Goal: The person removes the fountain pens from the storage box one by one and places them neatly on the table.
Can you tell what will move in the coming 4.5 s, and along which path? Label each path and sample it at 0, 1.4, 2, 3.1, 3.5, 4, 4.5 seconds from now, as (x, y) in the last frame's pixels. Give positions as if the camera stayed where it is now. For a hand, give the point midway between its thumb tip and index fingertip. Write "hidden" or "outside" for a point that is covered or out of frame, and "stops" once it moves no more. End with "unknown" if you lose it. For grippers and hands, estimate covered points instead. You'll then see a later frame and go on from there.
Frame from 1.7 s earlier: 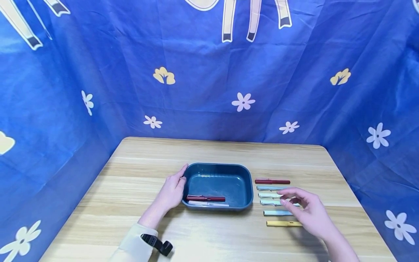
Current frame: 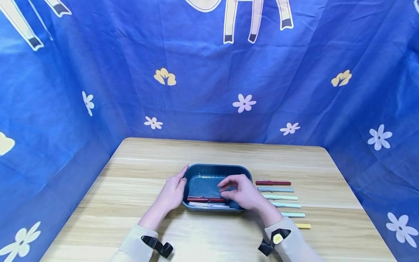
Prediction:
dark red fountain pen: (206, 199) (206, 200) (207, 198) (207, 190) (209, 188) (214, 183) (222, 181)
right hand: (209, 191) (206, 201) (207, 197) (204, 188) (206, 185) (212, 182) (223, 180)

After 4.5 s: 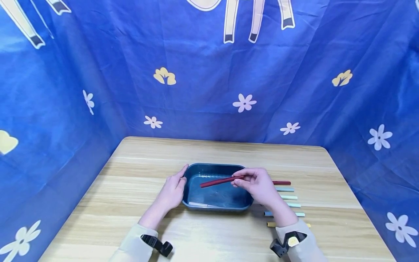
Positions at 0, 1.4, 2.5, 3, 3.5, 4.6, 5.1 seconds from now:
dark red fountain pen: (221, 181) (261, 196) (297, 224) (298, 234) (297, 237) stops
right hand: (223, 180) (266, 195) (300, 223) (301, 232) (299, 236) (294, 240) (293, 238)

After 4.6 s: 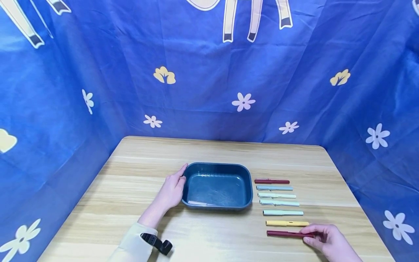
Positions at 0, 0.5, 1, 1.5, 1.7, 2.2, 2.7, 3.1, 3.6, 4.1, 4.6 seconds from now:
dark red fountain pen: (290, 234) (291, 234) (290, 235) (305, 235) stops
right hand: (292, 238) (292, 236) (294, 235) (291, 219) (283, 212) (255, 199) (223, 190) (207, 192) (203, 202) stops

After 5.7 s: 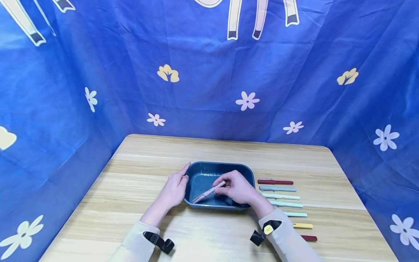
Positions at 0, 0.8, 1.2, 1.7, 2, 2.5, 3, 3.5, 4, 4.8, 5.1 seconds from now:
pale lavender fountain pen: (209, 191) (220, 186) (229, 186) (241, 189) (246, 191) (259, 196) (272, 208) (285, 224) (293, 236) (297, 245) (298, 246)
right hand: (203, 190) (216, 185) (226, 186) (239, 189) (245, 191) (258, 197) (272, 210) (286, 226) (294, 238) (298, 247) (298, 248)

